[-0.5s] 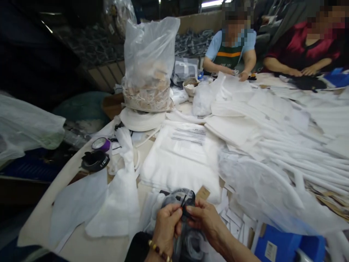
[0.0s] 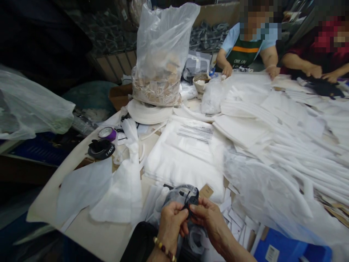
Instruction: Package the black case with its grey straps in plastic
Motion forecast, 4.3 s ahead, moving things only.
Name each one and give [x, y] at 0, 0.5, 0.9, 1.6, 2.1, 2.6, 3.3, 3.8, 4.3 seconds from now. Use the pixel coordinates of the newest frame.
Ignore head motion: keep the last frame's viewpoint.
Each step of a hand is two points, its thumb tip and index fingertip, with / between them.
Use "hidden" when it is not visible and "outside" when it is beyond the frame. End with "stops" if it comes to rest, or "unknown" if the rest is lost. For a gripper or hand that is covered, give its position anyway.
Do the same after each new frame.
black case with grey straps: [172, 233] [169, 236] [168, 234] [168, 231] [167, 230] [167, 230] [181, 206] [175, 223] [173, 223]
right hand: [190, 206]/[194, 207] [192, 209]/[194, 205] [197, 214]/[198, 213] [201, 209]/[196, 205] [202, 210]/[196, 208] [201, 206]/[197, 203] [196, 210]/[191, 201] [203, 198]/[198, 197] [204, 192]/[199, 193]

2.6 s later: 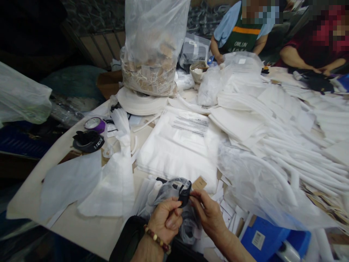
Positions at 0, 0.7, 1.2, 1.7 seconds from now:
black case with grey straps: [158, 224] [174, 199] [167, 216] [165, 217]
right hand: [193, 198]/[190, 196] [189, 203]/[184, 194] [196, 190]/[191, 190] [197, 184]/[193, 185]

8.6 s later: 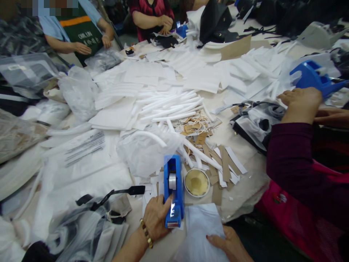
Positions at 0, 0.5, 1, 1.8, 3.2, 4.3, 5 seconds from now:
blue tape dispenser: [173, 189] [172, 187] [173, 187] [174, 186] [174, 186] [177, 185] [173, 176]
stack of translucent plastic sheets: hidden hidden [187, 231] [185, 242] [190, 232] stops
translucent plastic wrapping sheet: hidden hidden hidden hidden [220, 258] [229, 254] outside
left hand: [174, 217]/[173, 196] [178, 218]/[173, 195] [178, 216]/[175, 194] [178, 217]/[175, 196] [179, 215]/[177, 194] [171, 222]/[168, 200] outside

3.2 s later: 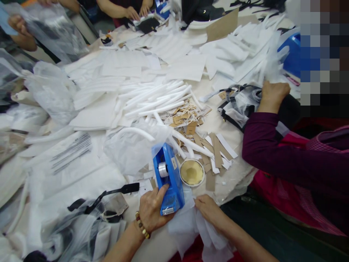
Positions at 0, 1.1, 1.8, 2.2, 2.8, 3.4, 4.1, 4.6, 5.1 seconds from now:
black case with grey straps: [68, 240] [68, 240] [68, 240] [68, 240] outside outside outside [37, 256] outside
blue tape dispenser: [167, 178] [170, 178] [167, 170] stops
translucent plastic wrapping sheet: [214, 239] [219, 237] outside outside [90, 242] outside [102, 258] [117, 252] outside
left hand: [174, 206]/[169, 186] [165, 214]/[160, 194] outside outside outside outside outside outside/[100, 257] outside/[111, 260]
right hand: [194, 200]/[199, 210] [206, 189]/[205, 204] outside/[124, 230] outside [74, 225]/[79, 223] [75, 241]/[82, 240] unknown

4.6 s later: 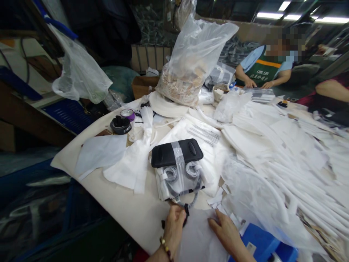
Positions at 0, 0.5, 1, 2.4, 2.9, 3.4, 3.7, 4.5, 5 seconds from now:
translucent plastic wrapping sheet: [199, 234] [185, 227] [184, 236] [186, 247] [190, 242] [195, 251] [196, 250] [194, 251] [194, 247]
left hand: [185, 210]/[183, 212] [193, 228]/[196, 233] [192, 237]/[196, 244] [173, 224]/[173, 227] [189, 228]/[192, 229] [194, 230]/[190, 240] [193, 230]/[191, 241] unknown
right hand: [211, 221]/[211, 220] [192, 217]/[191, 220] [193, 221]/[193, 236] [191, 229]/[190, 220] [187, 228]/[188, 221] [188, 237]/[188, 223] [190, 215]/[192, 218] [192, 222]/[190, 219] [186, 203]/[188, 212]

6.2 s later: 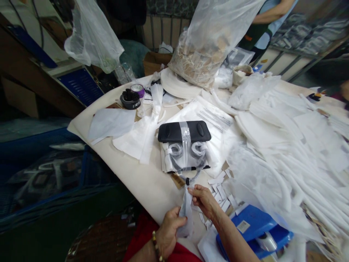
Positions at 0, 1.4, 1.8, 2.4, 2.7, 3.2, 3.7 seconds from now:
translucent plastic wrapping sheet: [186, 213] [189, 204] [186, 206] [184, 212] [185, 211] [185, 196] [184, 197]
left hand: [190, 217]/[189, 213] [190, 203]/[189, 201] [187, 195]/[189, 204] [191, 191]/[188, 200] [190, 190]/[188, 197] [184, 193]/[186, 198] [183, 194]/[185, 189]
right hand: [188, 190]/[194, 192] [189, 191]/[190, 188] [186, 192]/[189, 195] [188, 187]/[188, 190] [191, 192]/[185, 182] [185, 187]/[187, 193] [185, 183]/[186, 190]

